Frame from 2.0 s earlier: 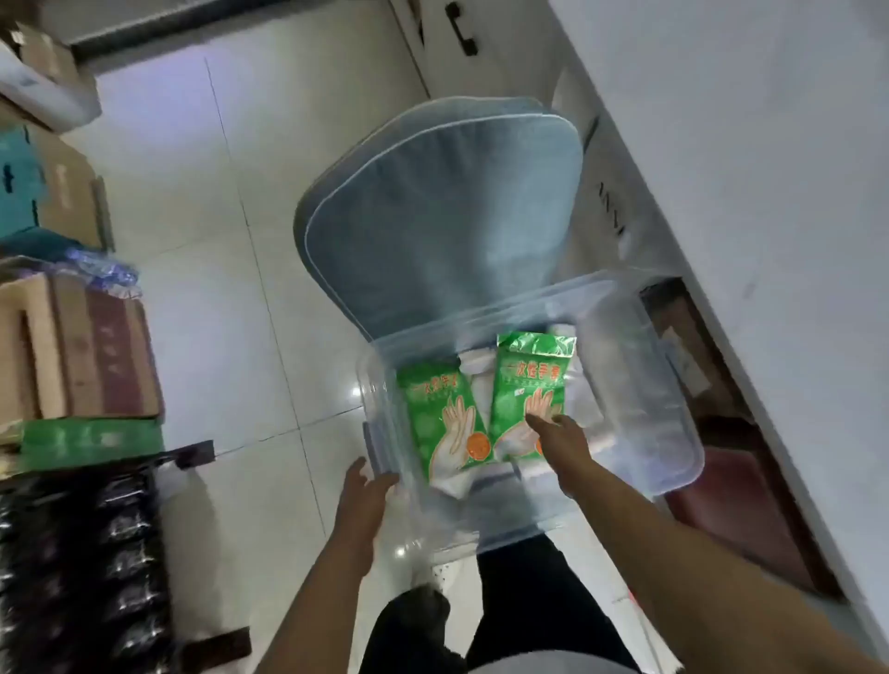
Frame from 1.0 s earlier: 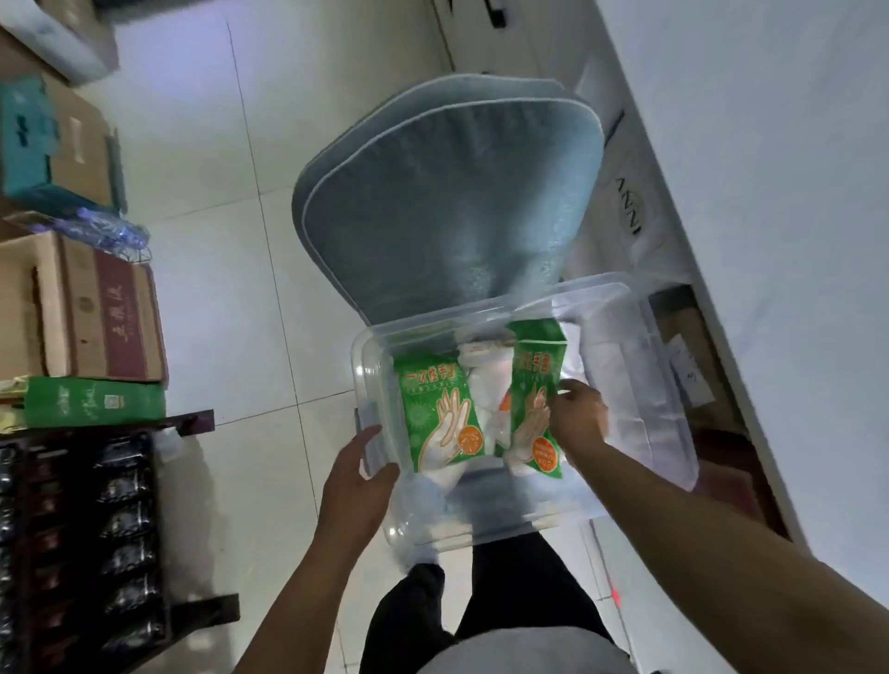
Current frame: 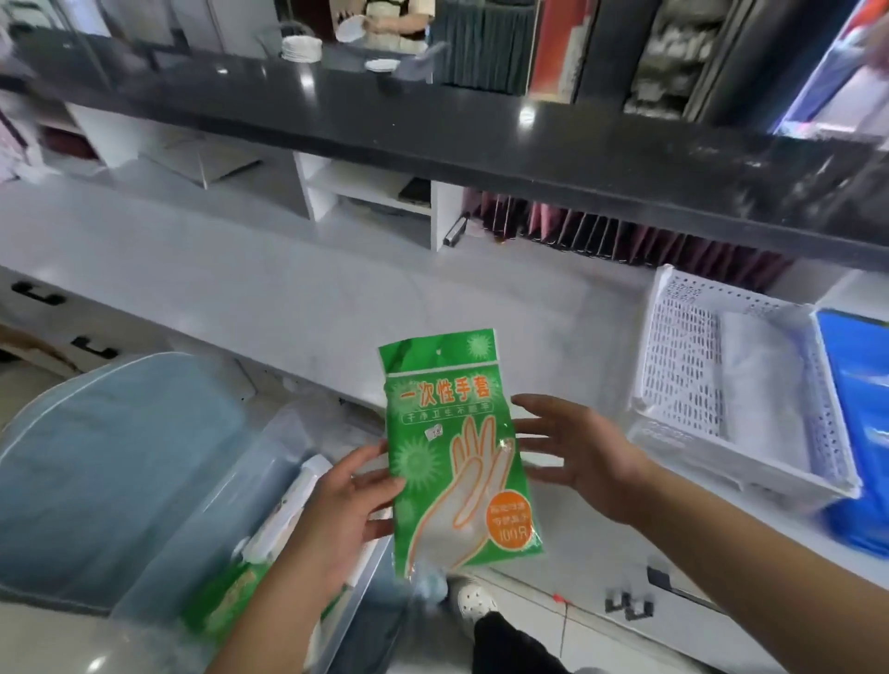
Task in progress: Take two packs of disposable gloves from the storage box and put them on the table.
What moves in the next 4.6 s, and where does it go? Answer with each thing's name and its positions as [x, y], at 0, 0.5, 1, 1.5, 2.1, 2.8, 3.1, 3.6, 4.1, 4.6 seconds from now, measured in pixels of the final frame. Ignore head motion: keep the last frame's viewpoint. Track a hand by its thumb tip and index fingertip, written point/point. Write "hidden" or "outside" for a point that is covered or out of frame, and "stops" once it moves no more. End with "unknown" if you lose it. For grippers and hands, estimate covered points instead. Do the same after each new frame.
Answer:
green disposable glove pack with small sticker: [456, 450] [508, 370] [516, 361] [537, 346] [537, 346] [537, 346] [537, 346] [537, 346] [537, 346] hidden
green disposable glove pack: [229, 600] [229, 600] [229, 600] [229, 600] [229, 600] [229, 608] [206, 578] [281, 389] [493, 325] [533, 321]
left hand: [406, 489]/[401, 448] [486, 376]/[483, 344] [499, 365]/[508, 332] [331, 518]/[286, 516] outside outside [142, 664]/[127, 651] [270, 436]/[260, 410] [463, 348]/[453, 324] [491, 351]/[491, 325]
right hand: [526, 407]/[504, 405] [559, 319]/[545, 325] [553, 327]/[551, 330] [401, 420]/[374, 397] [284, 573]/[298, 563] [274, 591]/[276, 586] [254, 559]/[247, 556] [347, 408]/[337, 398] [538, 341]/[534, 329] [558, 332]/[552, 342]

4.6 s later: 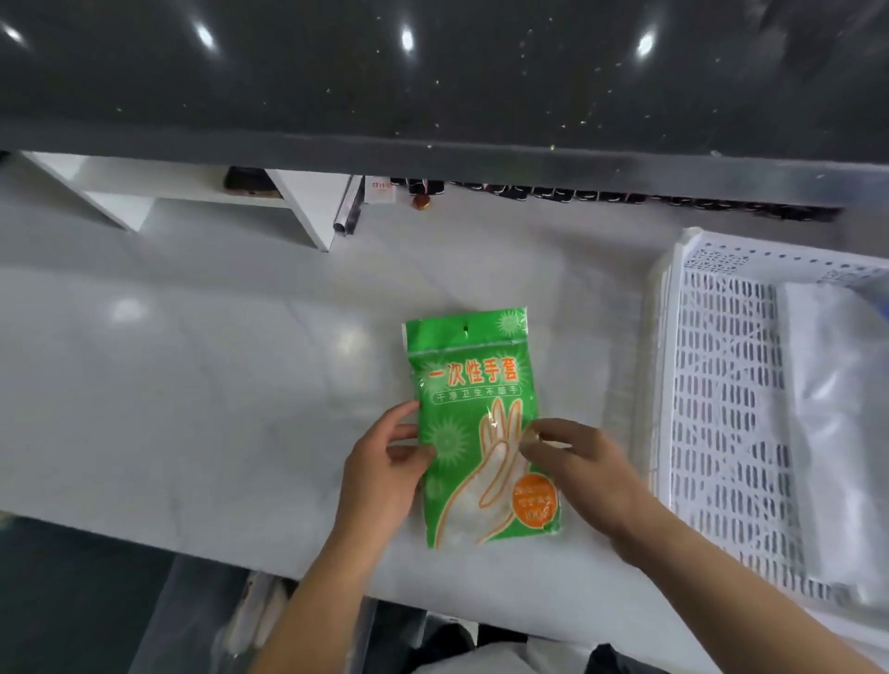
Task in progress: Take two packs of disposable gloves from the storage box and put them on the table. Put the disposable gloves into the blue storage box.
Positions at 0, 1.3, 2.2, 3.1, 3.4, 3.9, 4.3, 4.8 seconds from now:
green disposable glove pack: [479, 425] outside outside outside outside outside [878, 324] [887, 288]
left hand: [429, 448]/[422, 403] outside outside outside outside outside outside outside
right hand: [524, 444]/[516, 450] outside unknown

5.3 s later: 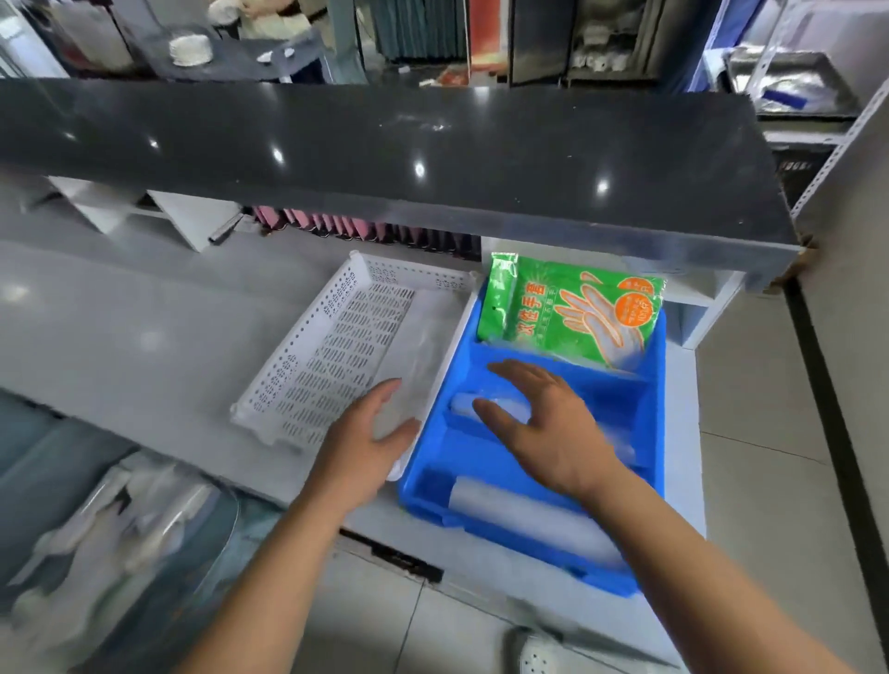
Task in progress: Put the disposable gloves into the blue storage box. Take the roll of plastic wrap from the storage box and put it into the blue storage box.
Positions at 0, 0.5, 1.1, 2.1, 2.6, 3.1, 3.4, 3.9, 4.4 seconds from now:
plastic wrap roll with printed label: hidden [161, 527] [161, 527] [168, 509] [33, 531] outside outside outside outside
plastic wrap roll with printed label: [92, 506] [92, 506] [92, 506] [92, 506] [92, 506] [92, 506] [92, 506] [81, 525] [36, 535]
left hand: [418, 420]/[406, 380] outside outside outside outside outside outside outside outside
right hand: [482, 397]/[491, 361] outside/[92, 619] outside [138, 534]/[139, 542] [6, 535]/[21, 519] outside [38, 527]/[62, 509] [91, 517]/[89, 512] [39, 544]/[48, 522]

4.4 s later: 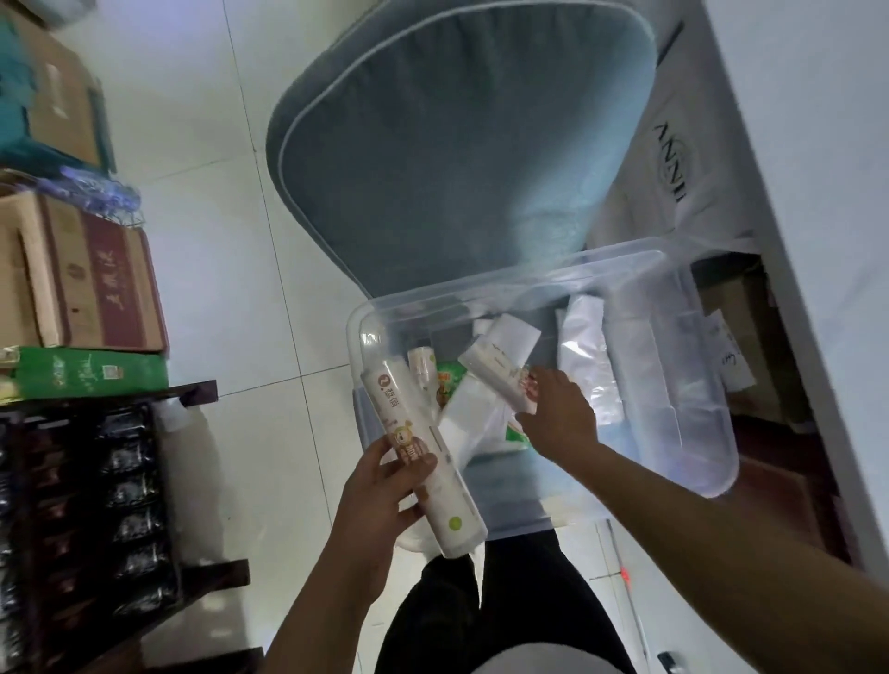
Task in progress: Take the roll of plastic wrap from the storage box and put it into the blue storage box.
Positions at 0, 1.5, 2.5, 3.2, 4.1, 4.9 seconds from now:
plastic wrap roll with printed label: [424, 456] outside hidden hidden outside outside
plastic wrap roll with printed label: [506, 375] hidden outside hidden hidden hidden

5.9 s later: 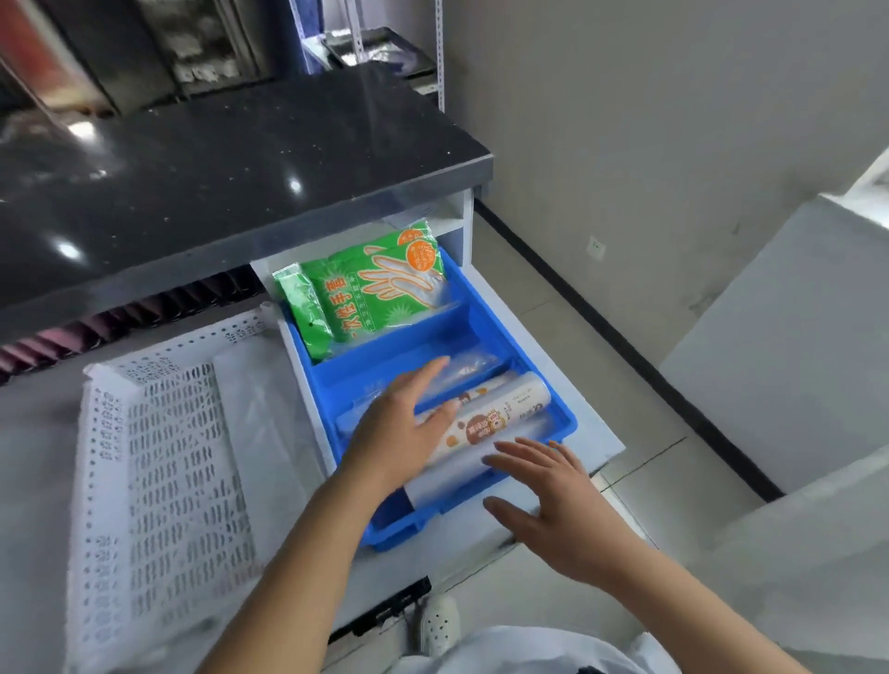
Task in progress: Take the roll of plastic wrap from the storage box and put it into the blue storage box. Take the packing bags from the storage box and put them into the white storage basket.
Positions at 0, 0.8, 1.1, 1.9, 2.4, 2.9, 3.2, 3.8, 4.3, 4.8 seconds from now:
left hand: [459, 404]/[449, 354] outside outside outside outside outside outside outside outside outside
right hand: [484, 497]/[477, 451] outside outside outside outside outside outside outside outside outside

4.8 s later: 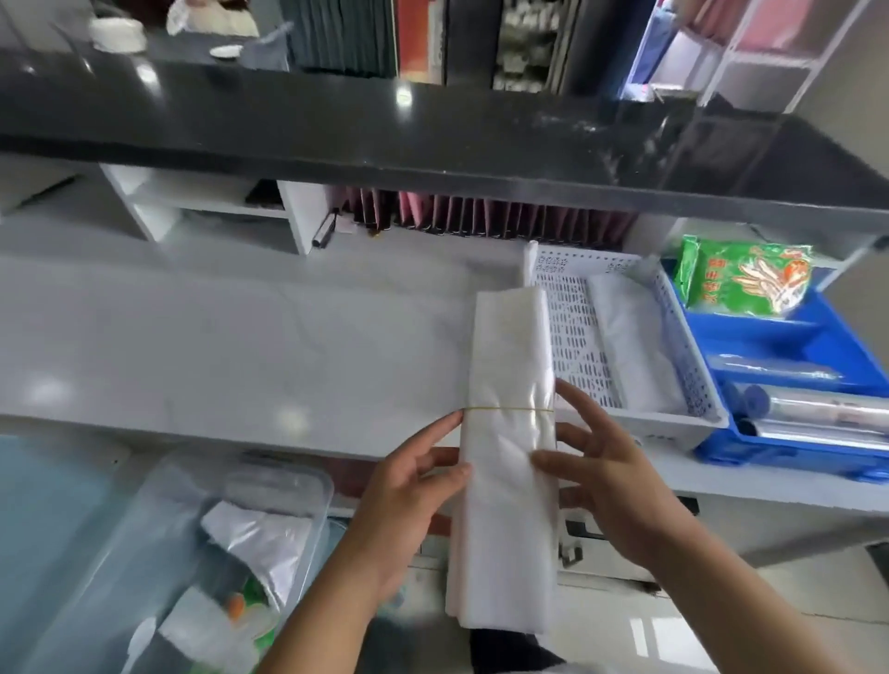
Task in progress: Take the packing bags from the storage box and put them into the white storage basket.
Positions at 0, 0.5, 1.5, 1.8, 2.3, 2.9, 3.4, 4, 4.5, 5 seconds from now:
flat banded bundle of white packing bags: [507, 456] [591, 330] [558, 333] [552, 311] stops
crinkled banded bundle of white packing bags: [264, 545] [264, 545] [264, 545] [264, 545] [264, 545] [264, 545] [264, 541] [138, 539] [182, 395] [401, 347]
left hand: [472, 467]/[469, 412] [536, 343]/[542, 321] [526, 350]/[530, 320] [490, 332]/[469, 305] [238, 642]/[187, 641] [244, 591]/[226, 594] [254, 549]/[256, 553] [152, 551]/[133, 539] [195, 403]/[163, 380] [368, 358]/[352, 329]
right hand: [532, 462]/[539, 381] [607, 325]/[612, 294] [559, 360]/[566, 330] [504, 316]/[494, 294] [263, 563]/[233, 541] [307, 585]/[282, 571] [297, 574]/[289, 563] [204, 536]/[200, 498] [262, 443]/[246, 422] [421, 381]/[436, 325]

